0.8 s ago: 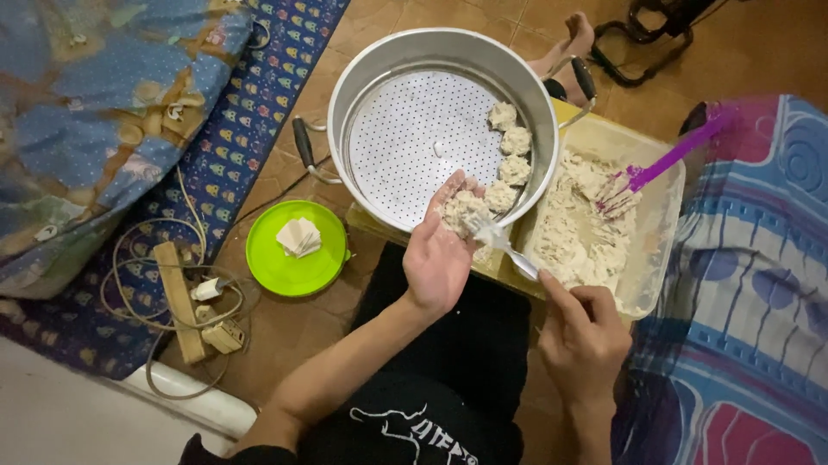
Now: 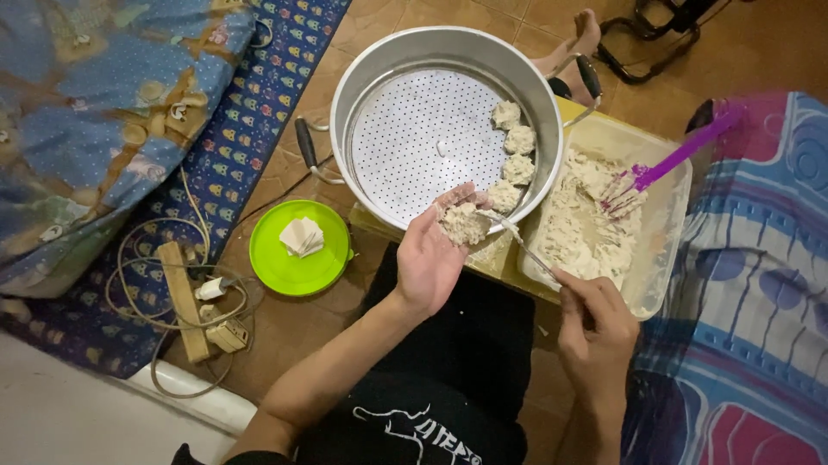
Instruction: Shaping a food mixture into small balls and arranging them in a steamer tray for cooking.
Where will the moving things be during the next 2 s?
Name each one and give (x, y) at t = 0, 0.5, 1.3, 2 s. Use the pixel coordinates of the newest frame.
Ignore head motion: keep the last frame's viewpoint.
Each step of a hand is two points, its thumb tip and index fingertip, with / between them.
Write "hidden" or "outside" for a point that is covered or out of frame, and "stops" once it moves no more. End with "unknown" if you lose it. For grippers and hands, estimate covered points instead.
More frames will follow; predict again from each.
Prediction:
metal spoon: (524, 245) (534, 240) (606, 245) (595, 238)
ball of pale food mixture: (463, 223) (461, 223) (440, 196) (435, 224)
left hand: (436, 210)/(472, 187) (431, 209)/(468, 187) (442, 198)/(453, 190) (435, 224)/(445, 221)
right hand: (564, 290)/(557, 270) (568, 286)/(560, 269) (631, 298)/(627, 280) (619, 287)/(614, 270)

